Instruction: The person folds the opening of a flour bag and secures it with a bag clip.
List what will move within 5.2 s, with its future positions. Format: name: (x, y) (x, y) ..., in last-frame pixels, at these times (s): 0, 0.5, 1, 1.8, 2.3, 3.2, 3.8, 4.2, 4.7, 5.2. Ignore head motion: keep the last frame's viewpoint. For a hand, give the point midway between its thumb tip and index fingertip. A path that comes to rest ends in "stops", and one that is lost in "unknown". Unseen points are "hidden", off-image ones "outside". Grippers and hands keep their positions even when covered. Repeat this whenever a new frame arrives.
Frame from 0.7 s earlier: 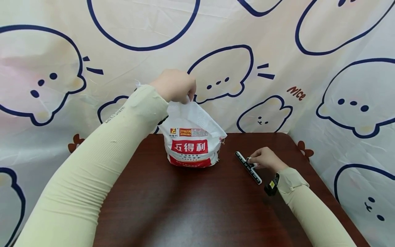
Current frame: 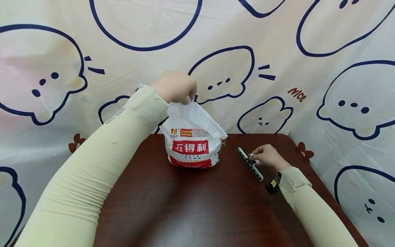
black and white bag clip: (250, 164) (249, 160) (250, 156) (249, 151) (250, 149) (250, 146) (249, 140) (248, 134) (248, 132) (244, 131)
right hand: (246, 157) (245, 154) (247, 150) (248, 145) (248, 143) (249, 141) (249, 135) (248, 130) (249, 128) (246, 128)

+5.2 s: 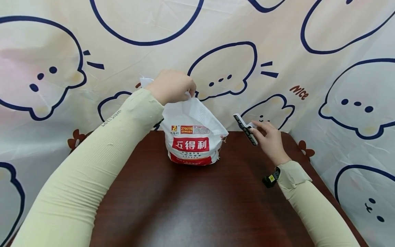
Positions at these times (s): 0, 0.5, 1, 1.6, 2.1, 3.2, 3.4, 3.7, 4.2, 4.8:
black and white bag clip: (246, 129) (244, 128) (244, 127) (243, 127) (242, 126) (239, 127) (239, 126) (237, 126) (235, 126) (230, 126)
right hand: (247, 126) (245, 125) (245, 124) (244, 124) (244, 124) (240, 124) (239, 124) (238, 124) (235, 124) (231, 123)

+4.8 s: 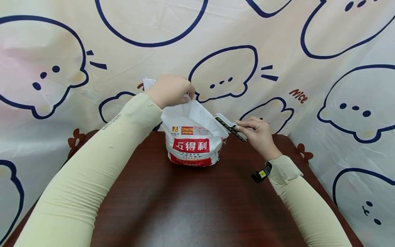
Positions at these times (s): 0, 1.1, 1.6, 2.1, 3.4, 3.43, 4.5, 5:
black and white bag clip: (231, 128) (228, 127) (226, 127) (224, 127) (221, 127) (221, 127) (215, 125) (215, 125)
right hand: (231, 125) (228, 124) (226, 123) (225, 123) (221, 122) (221, 122) (217, 121) (216, 120)

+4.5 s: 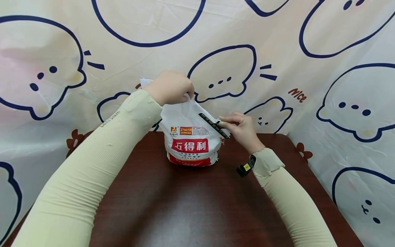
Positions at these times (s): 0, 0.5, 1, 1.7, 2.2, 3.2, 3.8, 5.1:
left hand: (185, 98) (184, 98) (185, 98) (184, 98) (185, 98) (185, 99) (186, 99) (174, 94)

